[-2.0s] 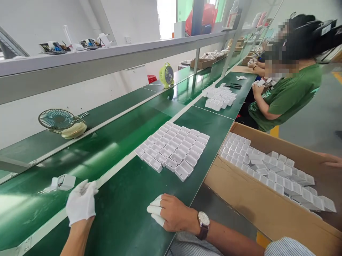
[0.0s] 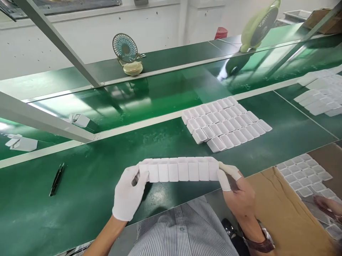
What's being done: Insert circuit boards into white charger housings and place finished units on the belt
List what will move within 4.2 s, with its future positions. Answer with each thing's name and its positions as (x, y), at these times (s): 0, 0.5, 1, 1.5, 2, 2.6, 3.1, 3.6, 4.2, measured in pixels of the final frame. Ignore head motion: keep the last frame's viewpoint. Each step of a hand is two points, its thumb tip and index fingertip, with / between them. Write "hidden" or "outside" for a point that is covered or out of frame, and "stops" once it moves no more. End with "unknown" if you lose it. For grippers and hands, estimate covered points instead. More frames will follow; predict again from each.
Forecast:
row of white charger housings: (179, 170) (182, 171) (181, 171) (179, 170) (178, 164) (184, 168) (186, 169) (196, 170) (218, 166)
left hand: (144, 171)/(145, 170) (145, 173)/(145, 167) (145, 172)/(144, 167) (144, 168)/(143, 165) (144, 169)/(140, 165) (149, 175)/(150, 174) (152, 177)/(154, 177) (152, 179)/(150, 180) (182, 172)/(176, 164)
right hand: (221, 174)/(219, 164) (226, 172)/(224, 164) (227, 173)/(224, 164) (226, 176)/(226, 165) (218, 172)/(226, 156) (227, 172)/(238, 159) (230, 173)/(243, 160) (230, 175)/(251, 163) (264, 173)/(278, 162)

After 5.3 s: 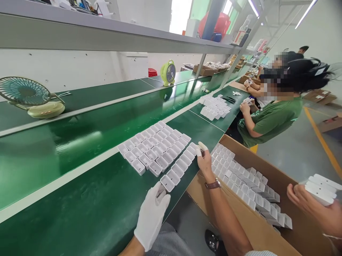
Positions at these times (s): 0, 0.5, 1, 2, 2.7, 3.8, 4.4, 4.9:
row of white charger housings: (181, 166) (182, 163) (185, 166) (180, 173) stops
row of white charger housings: (171, 153) (171, 153) (171, 153) (167, 155) (116, 198) (114, 200) (113, 198) (109, 198)
left hand: (168, 194)/(164, 181) (169, 192)/(165, 179) (167, 193)/(163, 183) (146, 195)/(137, 177) (64, 234)/(67, 220) (62, 233)/(67, 214) (46, 237)/(46, 220) unknown
right hand: (196, 149)/(197, 139) (199, 148)/(200, 142) (201, 147)/(202, 141) (197, 134)/(192, 129) (162, 176)/(156, 164) (163, 175)/(158, 164) (164, 173)/(161, 164) (167, 177)/(171, 162)

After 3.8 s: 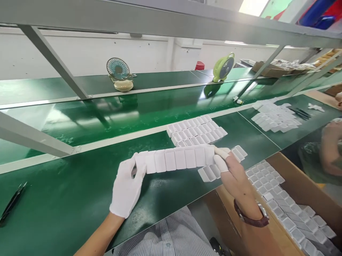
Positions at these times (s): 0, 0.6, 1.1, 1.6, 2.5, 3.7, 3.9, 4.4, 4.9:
row of white charger housings: (220, 166) (220, 166) (220, 166) (220, 166) (220, 166) (220, 166) (220, 166) (224, 160) (222, 158)
row of white charger housings: (176, 159) (177, 156) (176, 154) (180, 157) (206, 151) (214, 148) stops
left hand: (143, 163)/(140, 155) (136, 161)/(132, 152) unknown
right hand: (218, 156)/(211, 147) (224, 154)/(218, 147) (223, 159)/(229, 149) (224, 158)/(230, 148) (242, 147)/(241, 138) (234, 139)/(229, 133) (239, 139)/(233, 135) (244, 148)/(237, 146) (241, 148)/(236, 141)

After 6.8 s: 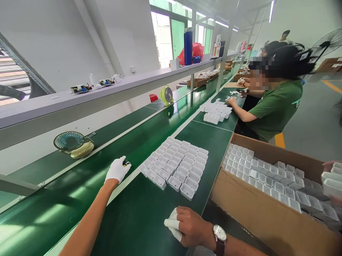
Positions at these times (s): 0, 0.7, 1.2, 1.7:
circuit board with white plug cap: (126, 163) (167, 225) (173, 220) (157, 223)
single white charger housing: (160, 183) (160, 183) (160, 185) (130, 227)
left hand: (130, 164)/(125, 157) (160, 209)/(159, 211) (164, 194)/(164, 193) (133, 234)/(134, 245)
right hand: (170, 234)/(162, 229) (164, 235)/(164, 203) (177, 236)/(176, 202) (169, 239)/(163, 208)

